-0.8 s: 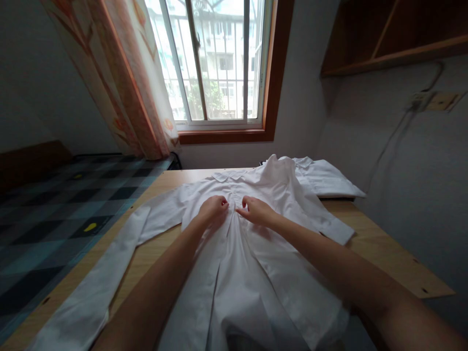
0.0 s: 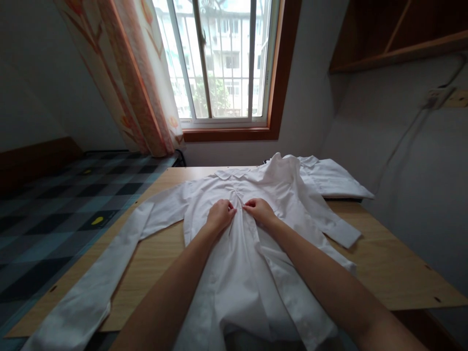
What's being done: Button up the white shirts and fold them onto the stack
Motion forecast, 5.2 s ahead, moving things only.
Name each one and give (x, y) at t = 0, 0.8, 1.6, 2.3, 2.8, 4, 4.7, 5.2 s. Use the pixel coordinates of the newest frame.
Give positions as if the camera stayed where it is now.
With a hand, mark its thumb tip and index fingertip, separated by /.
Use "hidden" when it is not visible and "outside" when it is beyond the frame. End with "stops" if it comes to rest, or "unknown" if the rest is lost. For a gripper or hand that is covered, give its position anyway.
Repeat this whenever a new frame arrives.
left hand: (235, 209)/(233, 211) (237, 198)/(232, 205) (241, 206)/(239, 211) (240, 208)/(239, 212) (238, 204)/(238, 210) stops

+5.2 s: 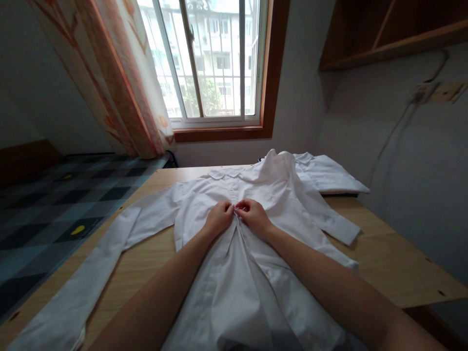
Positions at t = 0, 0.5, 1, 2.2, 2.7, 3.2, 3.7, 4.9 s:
white long-sleeved shirt: (241, 235) (241, 236) (241, 236) (241, 238) (238, 228) (238, 216) (237, 218) (242, 218)
left hand: (232, 206)/(233, 214) (232, 204)/(232, 212) (233, 204)/(233, 211) (225, 222)/(231, 218) (218, 213)/(223, 203) (222, 201)/(222, 194) (222, 207)/(220, 210) (240, 199)/(234, 203)
right hand: (235, 210)/(236, 209) (236, 204)/(237, 213) (237, 202)/(240, 212) (244, 215)/(238, 217) (244, 222)/(240, 211) unknown

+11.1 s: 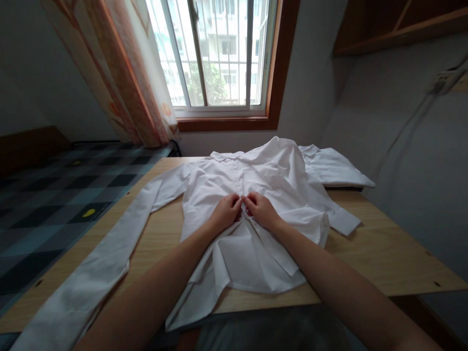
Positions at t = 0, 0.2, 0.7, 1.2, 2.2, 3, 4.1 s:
white long-sleeved shirt: (243, 208) (243, 207) (243, 207) (244, 207) (239, 199) stops
left hand: (243, 200)/(240, 208) (242, 201)/(241, 208) (244, 200)/(243, 207) (243, 200)/(241, 204) (227, 209)/(230, 199) (218, 231)/(221, 215) (225, 211)/(224, 215)
right hand: (243, 198)/(247, 205) (244, 199)/(246, 205) (244, 199)/(245, 202) (244, 201)/(245, 203) (249, 210)/(239, 203) (247, 207)/(244, 203) (255, 212)/(250, 215)

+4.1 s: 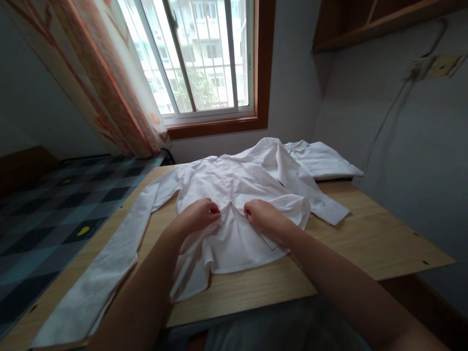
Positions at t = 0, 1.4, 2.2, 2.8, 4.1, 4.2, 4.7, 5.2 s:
left hand: (219, 215)/(219, 219) (221, 187)/(219, 198) (240, 213)/(236, 215) (239, 213)/(232, 214) (241, 220)/(233, 222) stops
right hand: (249, 213)/(246, 216) (246, 211)/(246, 216) (240, 205)/(239, 212) (243, 209)/(241, 211) (245, 215)/(239, 217) (245, 215)/(239, 216) (245, 213)/(241, 215) (247, 210)/(243, 212)

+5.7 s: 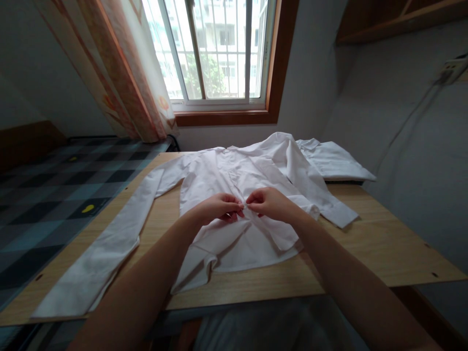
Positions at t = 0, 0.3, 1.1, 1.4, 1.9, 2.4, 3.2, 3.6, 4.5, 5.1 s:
left hand: (249, 210)/(242, 212) (250, 211)/(243, 213) (247, 196)/(242, 206) (247, 197)/(240, 204) (246, 198)/(239, 203) (244, 199)/(239, 203) (242, 201)/(238, 202) (247, 200)/(238, 204) (246, 201)/(239, 206) (242, 200)/(240, 206)
right hand: (250, 207)/(245, 210) (246, 208)/(247, 207) (242, 203)/(243, 209) (244, 207)/(246, 209) (240, 204)/(247, 207) (241, 205)/(247, 205) (241, 205)/(246, 206) (243, 198)/(250, 206) stops

